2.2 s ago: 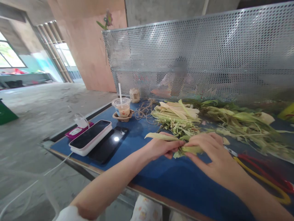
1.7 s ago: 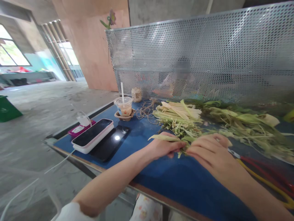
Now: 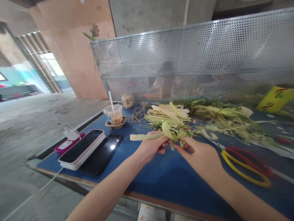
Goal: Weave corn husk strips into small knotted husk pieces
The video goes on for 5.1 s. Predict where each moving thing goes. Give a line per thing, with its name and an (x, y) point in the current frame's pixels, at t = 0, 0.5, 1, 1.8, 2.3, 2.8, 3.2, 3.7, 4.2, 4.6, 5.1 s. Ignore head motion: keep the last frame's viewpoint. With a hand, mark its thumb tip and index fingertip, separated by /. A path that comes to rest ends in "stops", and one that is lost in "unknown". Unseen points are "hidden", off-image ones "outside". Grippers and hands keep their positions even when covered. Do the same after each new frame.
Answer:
knotted green corn husk strips: (174, 134) (168, 129) (173, 136) (180, 137) (184, 147) (185, 147) (184, 148) (183, 147) (180, 145) stops
left hand: (173, 136)/(170, 143) (163, 126)/(161, 130) (172, 135)/(168, 136) (175, 140)/(174, 141) (184, 151)/(181, 145) (184, 155)/(180, 141) (183, 151)/(176, 142) (181, 145)/(172, 133) (176, 145)/(166, 125) (173, 144)/(164, 119) (173, 146)/(164, 120)
right hand: (175, 146)/(179, 146) (186, 149)/(196, 160) (179, 151)/(182, 159) (189, 138)/(189, 141) (189, 141)/(187, 143) (196, 143)/(188, 135) (190, 146)/(181, 143) (187, 146)/(186, 147) (183, 143)/(185, 145) (182, 144)/(185, 143) (184, 145)/(179, 142)

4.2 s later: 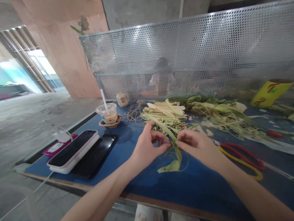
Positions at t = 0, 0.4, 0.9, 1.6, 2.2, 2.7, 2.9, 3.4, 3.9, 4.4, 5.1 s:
left hand: (170, 144)/(160, 123) (167, 142)/(158, 118) (168, 145)/(158, 119) (176, 149)/(166, 127) (166, 143)/(160, 120) (171, 150)/(184, 149) (169, 151)/(186, 148) (175, 148)/(165, 125) (176, 144)/(162, 131) (175, 141)/(171, 141) (178, 144)/(179, 146)
right hand: (177, 142)/(179, 143) (177, 142)/(180, 141) (178, 144)/(173, 140) (182, 143)/(180, 144) (175, 143)/(179, 132) (177, 138)/(179, 131) (180, 136)/(182, 129) (179, 140)/(180, 131) (181, 142)/(176, 129) (185, 136)/(182, 136) (182, 138)/(179, 138)

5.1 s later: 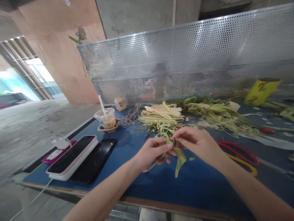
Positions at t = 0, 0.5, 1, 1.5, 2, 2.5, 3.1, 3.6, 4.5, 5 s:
knotted green corn husk strips: (172, 142) (173, 146) (168, 136) (169, 141) (169, 140) (171, 143) (175, 137) (176, 136) (176, 135) (170, 137)
left hand: (173, 145)/(175, 147) (174, 147)/(170, 150) (171, 142)/(167, 141) (170, 141)/(166, 141) (167, 139)/(167, 130) (170, 145)/(156, 123) (171, 143)/(158, 124) (162, 135)/(165, 132) (175, 146)/(174, 137) (176, 146)/(174, 147)
right hand: (177, 139)/(174, 139) (181, 139)/(178, 142) (173, 146)/(173, 142) (175, 143)/(177, 146) (174, 149)/(172, 138) (170, 145)/(173, 148) (173, 136)/(172, 137) (176, 134)/(176, 137) (177, 131)/(170, 135) (173, 139)/(172, 139)

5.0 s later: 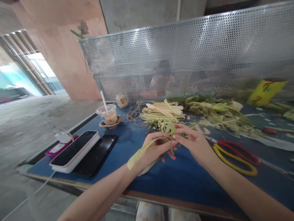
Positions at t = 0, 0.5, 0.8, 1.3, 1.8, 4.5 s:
knotted green corn husk strips: (172, 134) (174, 134) (171, 136) (169, 135) (167, 139) (180, 132)
left hand: (178, 142)/(175, 144) (178, 146)/(174, 143) (174, 141)/(172, 142) (168, 133)/(169, 141) (171, 134)/(166, 132) (178, 144)/(178, 127)
right hand: (175, 136)/(174, 136) (177, 134)/(175, 138) (171, 146)/(170, 138) (173, 142)/(179, 146) (170, 140)/(172, 143) (187, 121)/(180, 125)

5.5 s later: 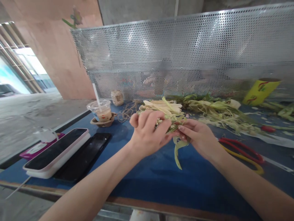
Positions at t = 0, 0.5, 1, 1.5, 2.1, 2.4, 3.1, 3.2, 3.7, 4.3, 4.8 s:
knotted green corn husk strips: (176, 128) (177, 129) (178, 133) (176, 129) (175, 125) (175, 127) (177, 129) (177, 129) (169, 134) (176, 128) (172, 127)
left hand: (175, 133)/(167, 125) (175, 137)/(169, 142) (177, 139)/(176, 154) (177, 133)/(172, 124) (174, 129)/(159, 123) (175, 131)/(166, 124) (178, 133)/(180, 133) (177, 131)/(178, 129) (174, 127)/(173, 129) (175, 131)/(173, 127) (170, 130)/(168, 126)
right hand: (177, 127)/(175, 125) (176, 129)/(177, 131) (181, 122)/(176, 129) (178, 127)/(177, 125) (178, 126)/(175, 120) (177, 127)/(176, 124) (178, 133)/(181, 121) (178, 133)/(181, 121) (167, 145)/(168, 137) (178, 126)/(178, 127) (180, 133)/(180, 130)

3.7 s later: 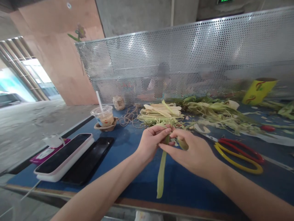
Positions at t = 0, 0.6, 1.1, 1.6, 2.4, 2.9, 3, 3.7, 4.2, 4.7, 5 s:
knotted green corn husk strips: (168, 136) (174, 130) (171, 130) (172, 133) (169, 137) (171, 138) (174, 138) (173, 142) (178, 144) (177, 142) (176, 142)
left hand: (172, 129)/(172, 132) (173, 133)/(171, 130) (169, 133)/(167, 129) (176, 140)/(175, 137) (173, 138)/(172, 139) (178, 144)/(174, 146) (177, 142)/(176, 146) (181, 146)/(179, 148) (181, 140)/(177, 150) (180, 139)/(181, 150) (181, 141)/(178, 149)
right hand: (167, 146)/(167, 140) (177, 129)/(176, 129) (179, 135)/(179, 132) (177, 134)/(176, 138) (176, 142)/(176, 143) (175, 140)/(175, 143) (176, 136)/(176, 138) (173, 139)/(174, 143) (175, 132)/(177, 139) (183, 126)/(178, 125) (185, 132)/(172, 131)

